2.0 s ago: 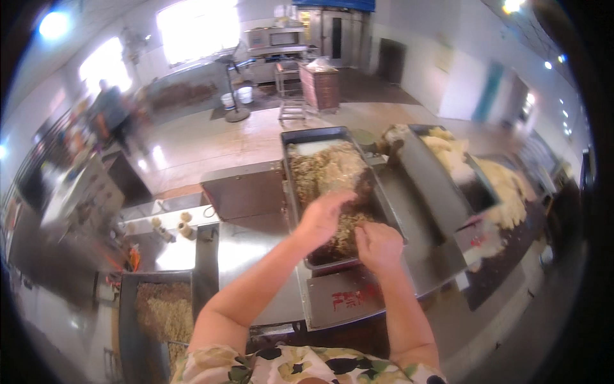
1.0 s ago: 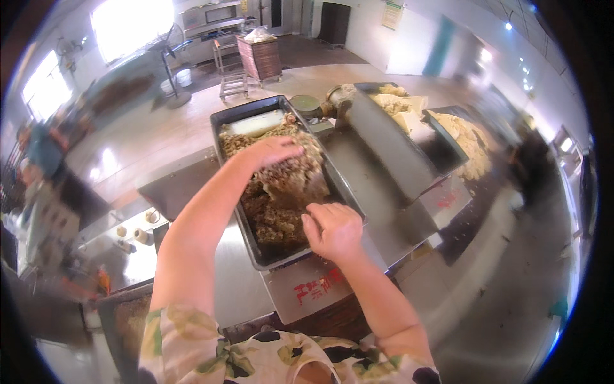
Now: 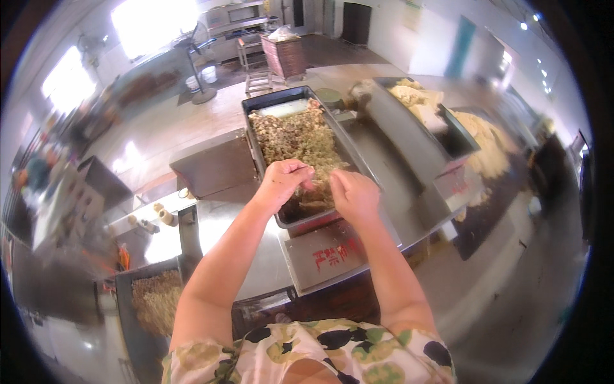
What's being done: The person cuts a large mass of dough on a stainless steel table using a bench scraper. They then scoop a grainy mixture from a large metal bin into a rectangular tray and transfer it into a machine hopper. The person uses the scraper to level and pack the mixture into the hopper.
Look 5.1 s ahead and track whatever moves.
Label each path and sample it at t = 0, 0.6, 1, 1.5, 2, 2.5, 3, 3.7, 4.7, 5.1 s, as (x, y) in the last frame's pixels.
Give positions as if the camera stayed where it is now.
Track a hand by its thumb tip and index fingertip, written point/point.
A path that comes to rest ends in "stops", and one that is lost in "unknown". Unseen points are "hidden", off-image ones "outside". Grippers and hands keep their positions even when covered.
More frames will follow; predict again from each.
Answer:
mass of grainy nut filling: (297, 149) (297, 149) (297, 149) (297, 149) (297, 149) (297, 149) (297, 149) (297, 149) (297, 149) (306, 140)
left hand: (309, 173)/(311, 174) (304, 176)/(316, 160) (311, 173)/(312, 153) (310, 170)/(311, 158) (309, 174)/(310, 160) (310, 177)/(311, 167) (313, 177)/(312, 170) (316, 177)/(313, 171) (350, 131)/(332, 114) (346, 149)/(327, 126)
right hand: (334, 178)/(335, 178) (406, 195)/(408, 186) (370, 194)/(385, 178) (341, 155)/(343, 142) (349, 206)/(340, 196) (362, 185)/(362, 171) (394, 222)/(392, 210) (375, 139)/(370, 133) (382, 125)/(344, 128) (393, 134)/(364, 132)

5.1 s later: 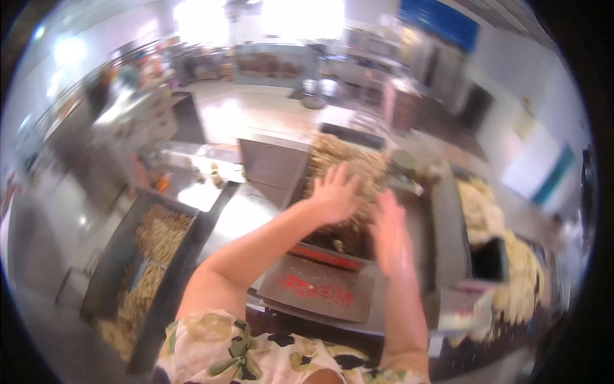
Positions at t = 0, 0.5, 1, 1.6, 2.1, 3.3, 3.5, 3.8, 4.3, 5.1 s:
left hand: (361, 202)/(358, 175) (344, 222)/(340, 197) (342, 220)/(335, 200) (339, 222)/(333, 204) (339, 221)/(333, 210) (303, 116)/(304, 129) (324, 122)/(322, 129) (331, 129)/(330, 133) (350, 172)/(346, 152) (321, 202)/(328, 196)
right hand: (402, 206)/(384, 194) (353, 230)/(358, 212) (349, 233)/(354, 218) (350, 240)/(354, 225) (351, 239)/(356, 225) (355, 229)/(356, 224) (357, 231)/(358, 225) (358, 231)/(359, 226) (358, 235)/(359, 230) (378, 130)/(381, 132)

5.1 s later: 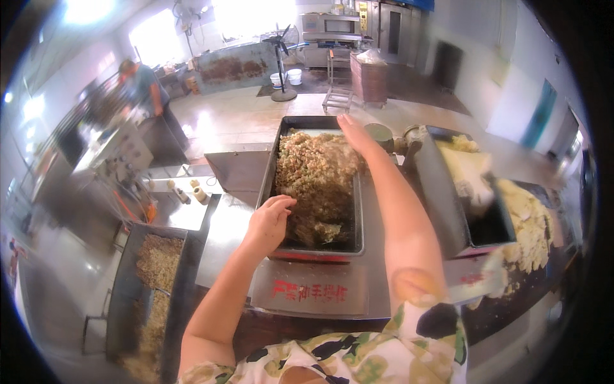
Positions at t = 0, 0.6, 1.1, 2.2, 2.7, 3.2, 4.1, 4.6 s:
small lump of yellow dough: (462, 143) (462, 143) (462, 143) (462, 143) (462, 143) (456, 138) (467, 236) (467, 236)
mass of grainy nut filling: (317, 178) (313, 183) (311, 189) (315, 177) stops
left hand: (286, 209)/(293, 200) (283, 208)/(287, 203) (282, 212)/(285, 207) (283, 217)/(286, 211) (298, 210)/(297, 205) (300, 205)/(299, 202) (303, 215)/(300, 210) (303, 211)/(297, 207)
right hand: (337, 115)/(343, 114) (309, 167)/(320, 168) (309, 258)/(312, 234) (397, 258)/(399, 244) (471, 140)/(474, 134) (456, 141)/(457, 131) (480, 143)/(479, 137) (476, 152)/(475, 152)

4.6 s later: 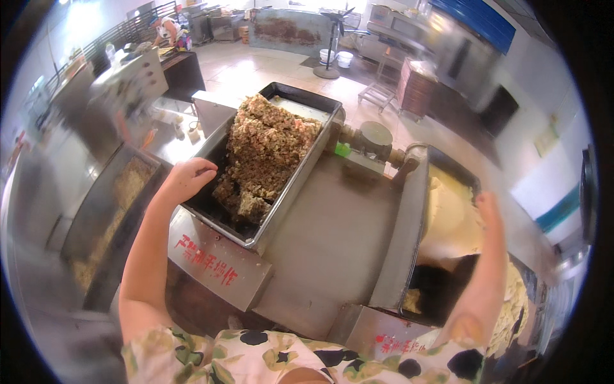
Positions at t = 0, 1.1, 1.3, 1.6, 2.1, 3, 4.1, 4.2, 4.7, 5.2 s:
rectangular metal scoop tray: (112, 228) (112, 228) (112, 228) (112, 228) (112, 228) (112, 228) (103, 244) (105, 246) (118, 251) (112, 246)
left hand: (213, 174)/(213, 168) (137, 217)/(130, 200) (100, 244)/(98, 236) (71, 277)/(71, 273) (70, 281)/(72, 279) (71, 265)/(72, 264) (76, 242)/(80, 244) (79, 239)/(83, 245) stops
right hand: (480, 202)/(478, 202) (436, 249)/(445, 235) (212, 301)/(220, 277) (74, 249)/(75, 237) (97, 213)/(100, 210) (109, 215)/(113, 214) (101, 213)/(108, 216) (105, 220)/(114, 228) (112, 222)/(117, 227) (102, 219)/(101, 223)

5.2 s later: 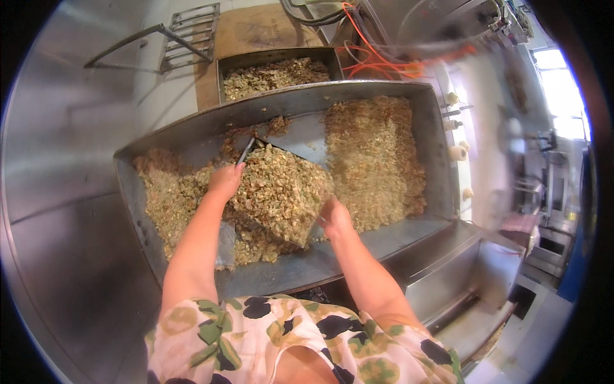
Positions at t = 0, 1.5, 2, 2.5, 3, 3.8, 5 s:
rectangular metal scoop tray: (280, 194) (309, 187) (394, 252) (488, 306) (480, 319) (489, 329) (506, 314)
mass of grainy nut filling: (477, 347) (477, 347) (477, 347) (477, 347) (465, 356) (469, 371) (468, 372)
left hand: (241, 162)/(236, 177) (261, 204)/(272, 199) (396, 309)/(394, 283) (512, 360)/(512, 350) (493, 365)/(498, 347) (495, 381)/(506, 363) (517, 358)/(517, 343)
right hand: (332, 196)/(325, 201) (394, 191)/(381, 192) (472, 287)/(455, 279) (490, 368)/(487, 353) (478, 369)/(479, 363) (469, 375)/(484, 370) (461, 376)/(459, 376)

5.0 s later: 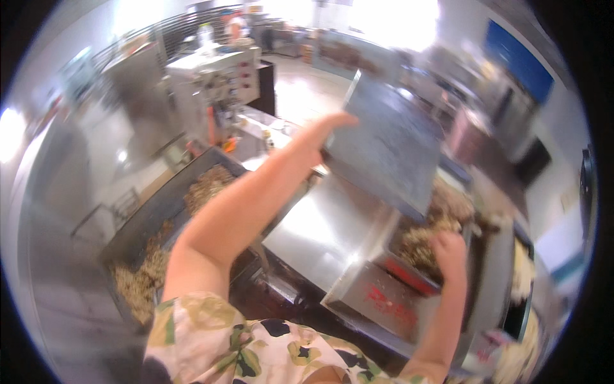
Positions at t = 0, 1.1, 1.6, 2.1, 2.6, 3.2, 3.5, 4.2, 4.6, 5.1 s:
rectangular metal scoop tray: (386, 146) (110, 285) (103, 282) (101, 281) (96, 283) stops
steel bench scraper: (158, 302) (158, 302) (158, 302) (166, 298) (144, 281) (122, 260) (126, 253) (135, 234) (133, 312) (136, 317)
left hand: (356, 118)/(352, 123) (102, 306)/(107, 304) (98, 310)/(103, 307) (95, 308)/(100, 305) stops
right hand: (432, 240)/(436, 243) (161, 272)/(162, 265) (158, 290)/(158, 287) (161, 295)/(161, 296) (113, 286)/(109, 287) (128, 280)/(129, 280) (115, 294)/(116, 294) (142, 254)/(141, 256) (145, 323)/(143, 323) (146, 328)/(146, 328)

